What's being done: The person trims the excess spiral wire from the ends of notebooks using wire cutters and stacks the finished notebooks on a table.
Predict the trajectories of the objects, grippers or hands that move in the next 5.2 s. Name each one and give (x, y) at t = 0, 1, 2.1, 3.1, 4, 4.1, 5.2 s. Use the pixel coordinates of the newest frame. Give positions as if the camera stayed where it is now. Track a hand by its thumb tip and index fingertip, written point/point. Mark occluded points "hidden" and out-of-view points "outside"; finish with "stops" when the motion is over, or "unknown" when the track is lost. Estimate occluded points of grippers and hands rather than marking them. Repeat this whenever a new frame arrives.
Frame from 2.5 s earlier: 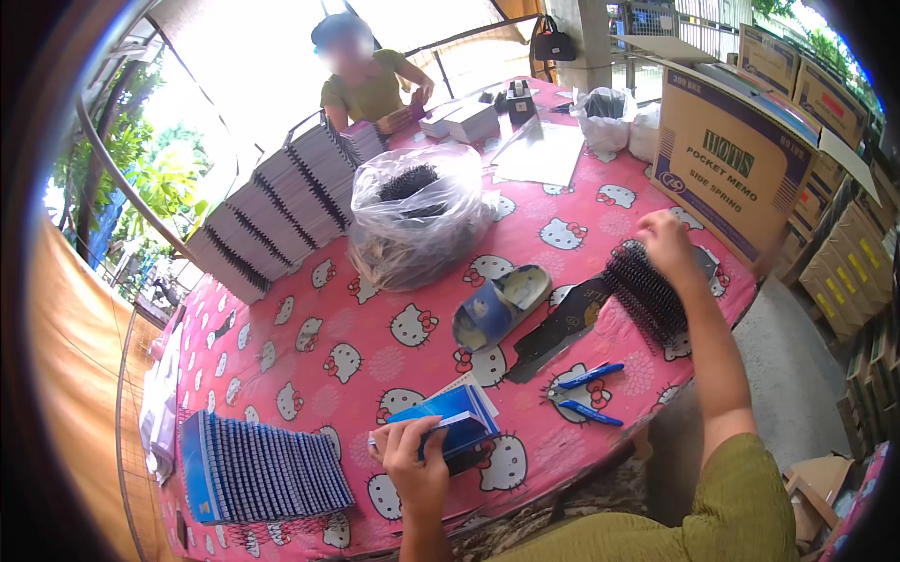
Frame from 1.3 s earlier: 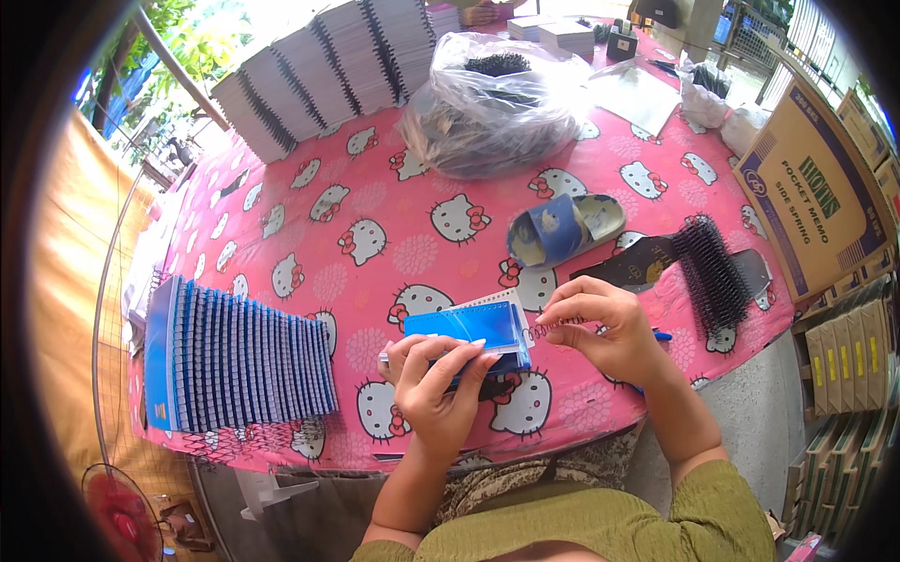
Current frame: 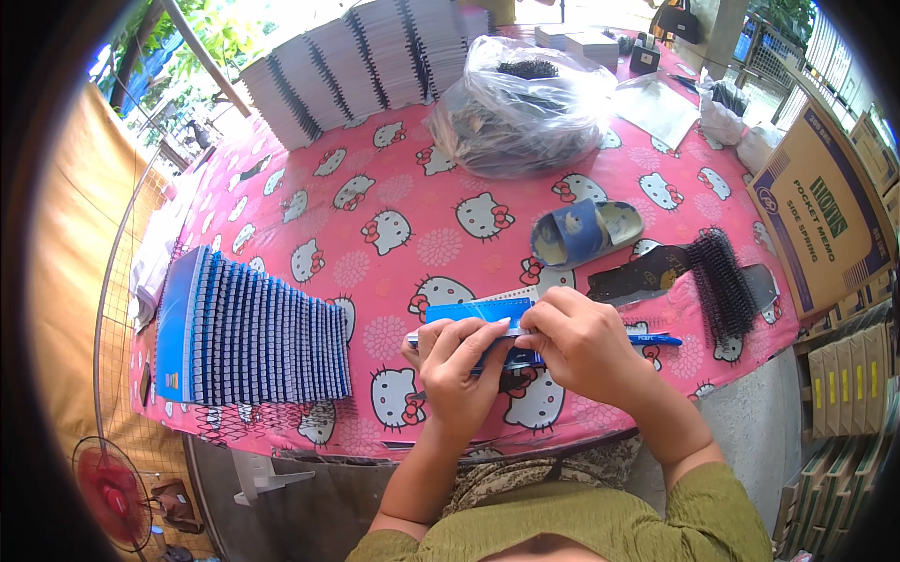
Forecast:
blue pocket notebook: (481, 351) (489, 351) (486, 341) (450, 299) (503, 328) (505, 328) (456, 347)
blue slide sandal: (585, 232) (566, 209) (510, 287) (598, 241) stops
blue-handled wire cutters: (644, 341) (644, 341) (644, 341) (639, 366) (547, 409) (549, 408) (627, 382)
black spiral coil: (541, 334) (571, 333) (524, 325) (461, 302) (524, 330) (526, 330) (467, 326)
left hand: (505, 343)/(501, 323) (501, 341)/(476, 327) (462, 336)/(425, 304) (457, 353)/(431, 351) (515, 370)/(497, 364) (516, 372)/(499, 367) (462, 422)/(422, 409)
right hand: (525, 340)/(536, 323) (596, 243)/(595, 214) (543, 281)/(527, 255) (630, 381)/(652, 335) (555, 418)/(562, 377) (555, 420)/(563, 378) (520, 357)/(470, 340)

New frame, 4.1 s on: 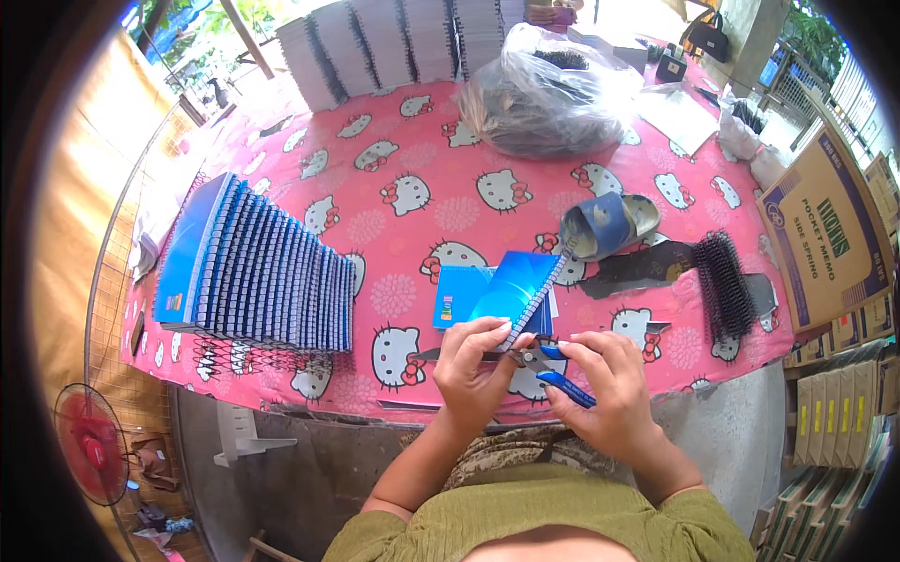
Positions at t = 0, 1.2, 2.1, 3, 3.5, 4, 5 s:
blue pocket notebook: (515, 294) (472, 296) (183, 257) stops
blue pocket notebook: (467, 298) (467, 298) (467, 298) (467, 298) (505, 305) (501, 285) (497, 289)
blue-handled wire cutters: (555, 370) (629, 362) stops
black spiral coil: (534, 299) (483, 280) (205, 252) stops
black spiral coil: hidden hidden hidden hidden hidden (715, 259) (579, 283)
left hand: (521, 340)/(505, 331) (471, 372)/(432, 354) (157, 485)/(128, 440) (498, 310)/(486, 282) (504, 284)/(497, 264) (512, 281)/(495, 265) (519, 297)/(512, 282)
right hand: (556, 391)/(568, 347) (531, 318)/(486, 292) (778, 252)/(775, 217) (614, 355)/(626, 353) (676, 410)/(677, 415) (703, 266)/(707, 266) (568, 293)/(564, 274)

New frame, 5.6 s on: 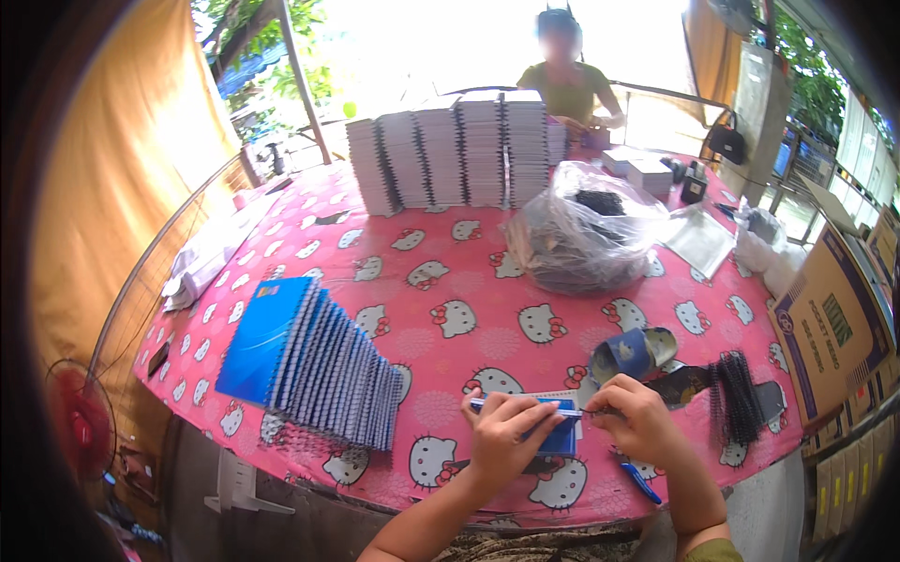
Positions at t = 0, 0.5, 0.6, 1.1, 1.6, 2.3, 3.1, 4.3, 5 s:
blue slide sandal: (633, 354) (633, 354) (633, 354) (633, 354) (633, 354) (620, 391) (575, 368) (615, 358) (615, 358)
blue-handled wire cutters: (637, 476) (637, 476) (637, 476) (637, 476) (637, 476) (637, 476) (637, 476) (628, 458) (572, 467)
black spiral coil: (598, 413) (590, 406) (584, 410) (574, 410) (597, 417) (585, 425) (555, 416) (556, 433) (562, 431)
left hand: (557, 420)/(553, 405) (554, 418)/(551, 404) (553, 418)/(551, 403) (550, 419)/(547, 401) (554, 425)/(550, 399) (558, 428)/(544, 411) (517, 422)/(488, 385) (530, 473)/(528, 462) (540, 465)/(544, 458)
right hand: (598, 417)/(594, 407) (575, 412)/(584, 404) (575, 415)/(583, 407) (567, 417)/(578, 407) (610, 390)/(612, 372) (614, 394)/(619, 355) (585, 394)/(573, 356) (628, 484)/(648, 440) (575, 492)/(575, 475)

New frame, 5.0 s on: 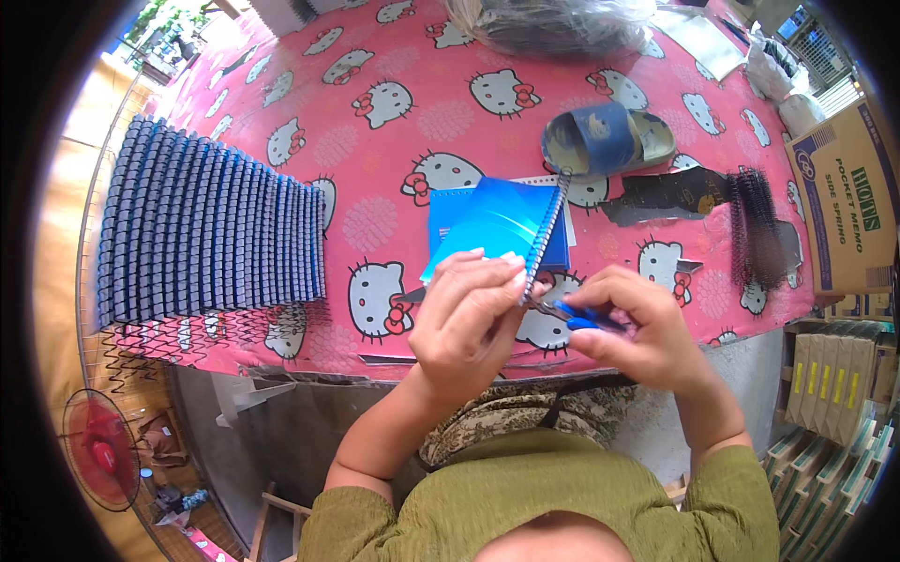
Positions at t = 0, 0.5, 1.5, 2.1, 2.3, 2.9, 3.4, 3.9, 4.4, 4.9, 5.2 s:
blue pocket notebook: (499, 236) (54, 264) (102, 227) stops
blue pocket notebook: (447, 218) (447, 218) (527, 222) (509, 233) (506, 236) (506, 224) (503, 225) (499, 225) (495, 228) (496, 218) (503, 225)
blue-handled wire cutters: (578, 316) (662, 266) (683, 264) stops
black spiral coil: (546, 239) hidden (111, 217) stops
black spiral coil: hidden hidden hidden hidden hidden (761, 192) (617, 226) (595, 237) (594, 230) (585, 221) (568, 226)
right hand: (574, 336)/(571, 308) (656, 269)/(667, 238) (568, 228)/(586, 196) (551, 253)/(569, 213) (705, 202)/(733, 195) (732, 195)/(738, 183) (588, 235)/(587, 207) (576, 248)/(572, 223) (557, 242)/(568, 215) (555, 222)/(566, 213) (545, 229)/(560, 213)

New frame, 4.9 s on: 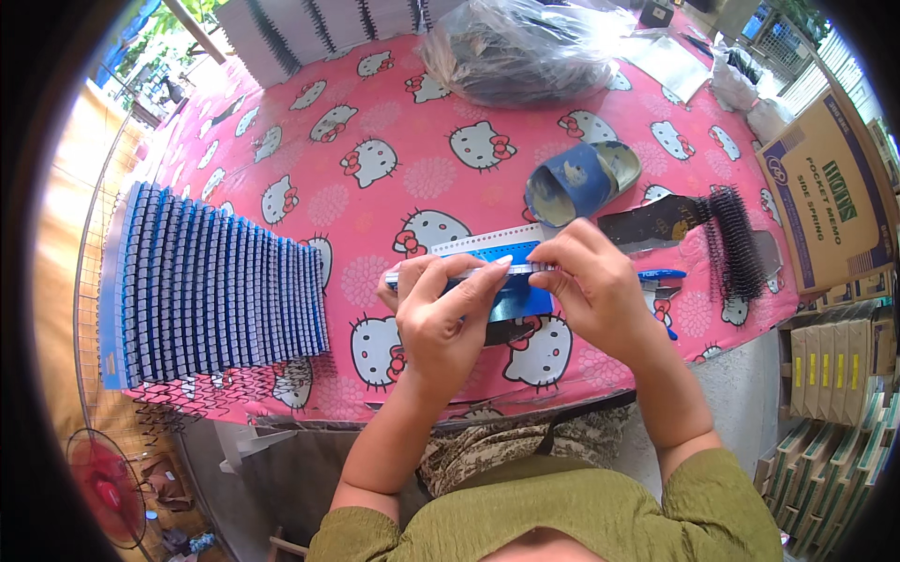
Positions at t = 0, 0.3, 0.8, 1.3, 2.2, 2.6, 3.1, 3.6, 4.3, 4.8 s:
blue pocket notebook: (478, 280) (482, 284) (481, 294) (476, 287) (476, 296) (482, 297) (483, 290) (488, 285) (483, 274) (500, 258)
blue slide sandal: (582, 181) (582, 181) (582, 181) (582, 181) (582, 181) (582, 181) (572, 171) (647, 225) (517, 203) (586, 167)
black spiral coil: (560, 268) (545, 275) (571, 285) (571, 275) (572, 284) (586, 283) (583, 284) (581, 288) (527, 260) (504, 240)
left hand: (492, 286)/(500, 261) (486, 286)/(498, 264) (488, 295)/(497, 275) (494, 291)/(500, 271) (492, 300)/(499, 281) (493, 298)/(490, 264) (498, 294)/(483, 276) (511, 291)/(496, 254) (445, 267)/(430, 235) (457, 269)/(444, 249)
right hand: (532, 273)/(541, 263) (523, 280)/(536, 264) (585, 265)/(589, 229) (724, 552)/(728, 535) (685, 559)/outside (643, 209)/(648, 130) (621, 201)/(614, 165) (590, 241)/(586, 205) (535, 217)/(517, 180) (635, 183)/(637, 137)

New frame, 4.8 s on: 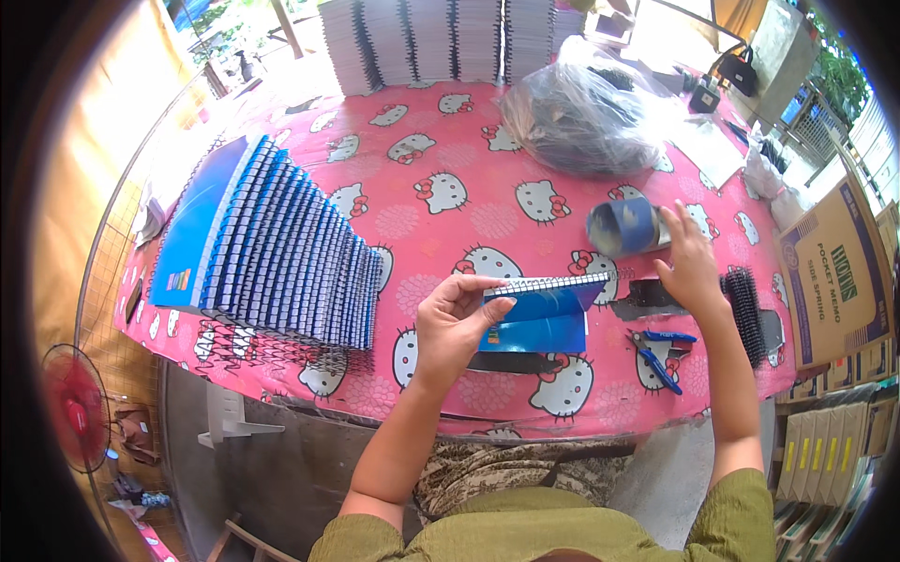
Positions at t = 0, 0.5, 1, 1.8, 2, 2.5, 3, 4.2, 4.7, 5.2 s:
blue pocket notebook: (546, 296) (525, 313) (525, 315) (349, 374) (176, 193) (190, 224) stops
blue pocket notebook: (534, 333) (534, 333) (534, 333) (534, 333) (534, 333) (534, 333) (525, 312) (528, 315) (525, 314) (530, 319)
blue-handled wire cutters: (658, 353) (630, 367) (578, 377) (648, 366) (670, 361) stops
black spiral coil: (551, 282) (550, 319) (558, 319) (342, 372) (237, 179) (216, 219) stops
black spiral coil: hidden hidden hidden hidden hidden hidden hidden (728, 281) (700, 271) (611, 301)
left hand: (505, 301)/(497, 282) (539, 357)/(526, 352) (533, 357)/(534, 354) (300, 484)/(252, 437) (116, 351)/(118, 296) (128, 319)/(136, 279) (494, 299)/(470, 247) (535, 305)/(532, 297) (538, 308)/(531, 294) (552, 318)/(542, 302)
right hand: (659, 254)/(667, 214) (621, 392)/(631, 352) (590, 393)/(576, 383) (419, 400)/(299, 400) (225, 89)/(253, 71) (264, 177)/(278, 103) (556, 306)/(550, 274) (709, 296)/(721, 292) (693, 273)/(690, 257) (591, 291)/(593, 289)

